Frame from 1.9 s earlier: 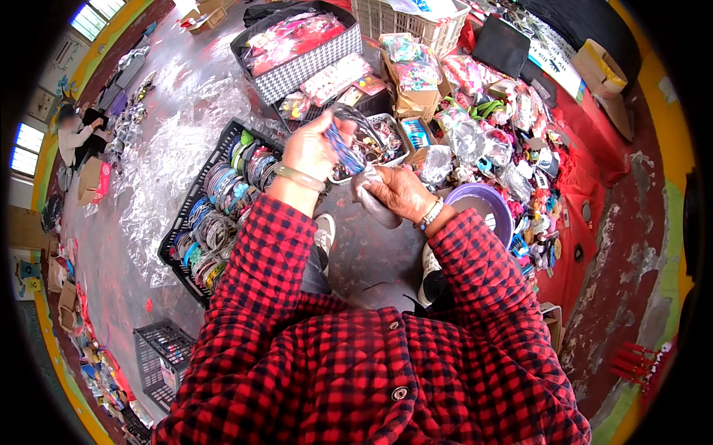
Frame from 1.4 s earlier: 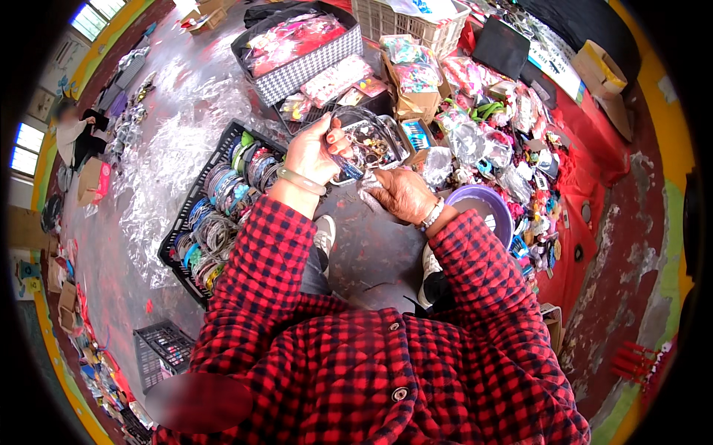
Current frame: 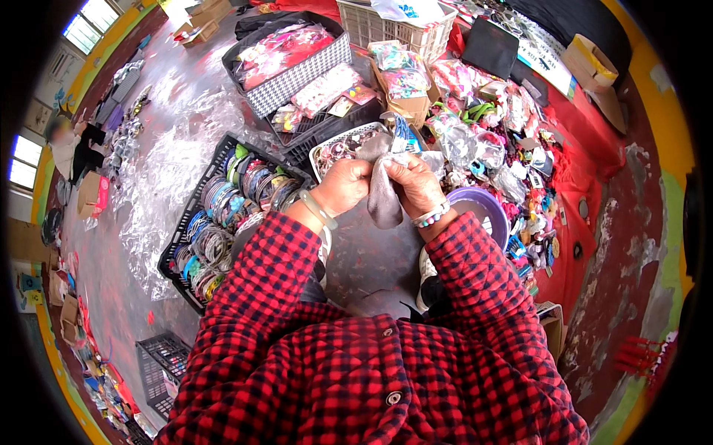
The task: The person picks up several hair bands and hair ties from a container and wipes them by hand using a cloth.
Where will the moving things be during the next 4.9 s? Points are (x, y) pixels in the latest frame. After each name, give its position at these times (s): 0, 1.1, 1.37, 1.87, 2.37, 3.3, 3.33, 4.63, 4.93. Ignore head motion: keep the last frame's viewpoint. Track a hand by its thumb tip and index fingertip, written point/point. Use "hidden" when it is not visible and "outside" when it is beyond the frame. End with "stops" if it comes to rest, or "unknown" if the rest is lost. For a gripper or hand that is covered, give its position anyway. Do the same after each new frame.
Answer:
grey wiping cloth: (383, 191) (408, 179) (419, 180) (440, 163) (381, 188) (442, 164) (441, 167) (406, 213) (403, 217)
bunch of blue patterned headbands: (390, 142) (388, 137) (388, 139) (399, 156) (395, 131) (199, 200) (188, 222) hidden hidden
left hand: (379, 182)/(386, 178) (381, 191)/(384, 187) (381, 195)/(384, 192) (380, 197)/(383, 193) (378, 186)/(382, 183) (205, 215)/(199, 221) (203, 227)/(197, 232) (234, 248)/(234, 249) (230, 241)/(227, 238)
right hand: (389, 164)/(380, 157) (430, 135)/(414, 132) (448, 127)/(430, 125) (476, 125)/(452, 127) (408, 146)/(394, 146) (464, 130)/(450, 130) (461, 132)/(446, 133) (418, 182)/(405, 186) (413, 183)/(399, 189)

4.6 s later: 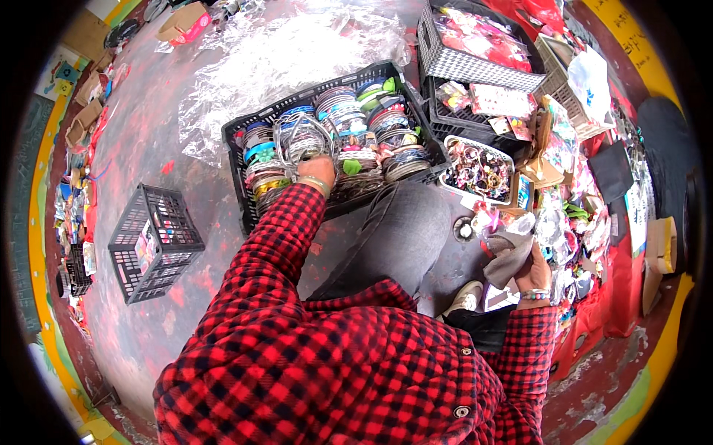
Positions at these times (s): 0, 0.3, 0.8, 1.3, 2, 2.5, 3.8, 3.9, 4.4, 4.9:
grey wiping cloth: (507, 256) (507, 259) (510, 257) (574, 271) (533, 308) hidden hidden hidden hidden hidden
bunch of blue patterned headbands: hidden hidden hidden (312, 164) (293, 141) (324, 118) (251, 140) (258, 139) (262, 146) (262, 146)
bunch of grey headbands: (305, 138) (308, 140) (306, 135) (312, 164) (302, 144) (369, 129) (371, 126) (367, 129) (364, 149) (355, 161)
bunch of thin silver headbands: (303, 133) (307, 135) (305, 131) (311, 161) (299, 141) (361, 133) (248, 144) (255, 142) (262, 150) (262, 150)
left hand: (324, 165)/(322, 165) (322, 154)/(319, 150) (317, 159)/(316, 156) (326, 190)/(321, 174) (309, 163)/(300, 150) (336, 110)/(338, 97) (275, 153)/(257, 147) (277, 150)/(261, 139) (341, 157)/(340, 150) (339, 175)/(334, 172)
right hand: (534, 242)/(520, 235) (534, 242)/(520, 236) (537, 241)/(521, 235) (600, 283)/(598, 273) (552, 312)/(550, 308) (552, 213)/(552, 201) (394, 145)/(388, 132) (385, 147)/(379, 133) (394, 157)/(386, 150) (383, 165)/(381, 160)

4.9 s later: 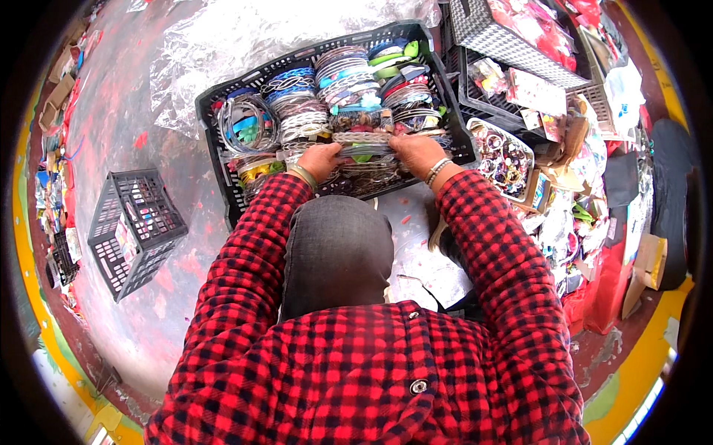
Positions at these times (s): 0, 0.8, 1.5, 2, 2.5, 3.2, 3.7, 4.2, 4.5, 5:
bunch of grey headbands: (364, 144) (363, 144) (366, 156) (367, 159) (367, 157) (373, 156) (370, 165) (370, 168) (369, 164) (412, 110)
left hand: (344, 158)/(337, 153) (343, 161)/(335, 156) (336, 162)/(335, 157) (338, 165)/(334, 160) (336, 164)/(335, 156) (343, 164)/(339, 158) (335, 169)/(336, 163) (336, 172)/(338, 167) (335, 169)/(336, 161) (380, 131)/(371, 121)
right hand: (399, 152)/(397, 145) (403, 146)/(393, 136) (400, 157)/(398, 152) (399, 154)/(397, 150) (400, 159)/(401, 154) (407, 156)/(403, 151) (403, 162)/(400, 159) (403, 161)/(400, 161) (401, 160)/(400, 160) (442, 115)/(442, 112)

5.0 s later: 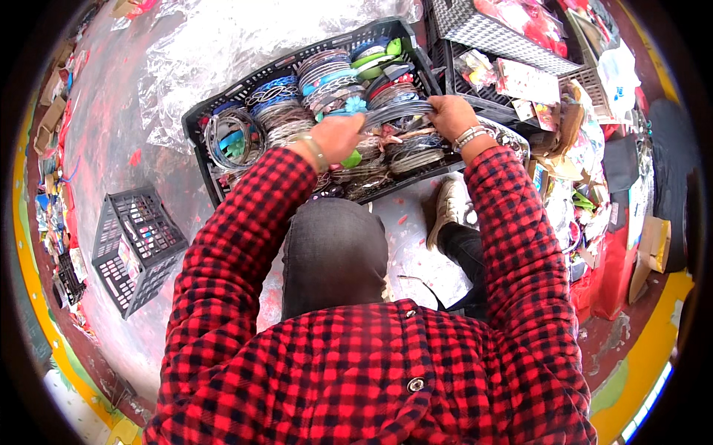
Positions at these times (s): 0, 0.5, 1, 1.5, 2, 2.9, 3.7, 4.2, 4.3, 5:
bunch of blue patterned headbands: (234, 139) (234, 139) (234, 139) (234, 139) (234, 139) (234, 139) (234, 139) (234, 139) (234, 139) (238, 118)
left hand: (365, 137)/(356, 127) (377, 135)/(376, 128) (375, 138)/(370, 133) (385, 137)/(377, 130) (375, 134)/(377, 127) (370, 135)/(373, 135) (361, 129)/(357, 130) (242, 161)/(240, 158) (225, 163)/(221, 155) (232, 153)/(226, 145)
right hand: (429, 114)/(429, 110) (443, 120)/(441, 122) (433, 118)/(432, 119) (401, 125)/(399, 114) (396, 130)/(401, 126) (399, 133)/(399, 133) (406, 136)/(403, 123) (424, 146)/(420, 117) (425, 148)/(419, 117) (413, 150)/(407, 124)

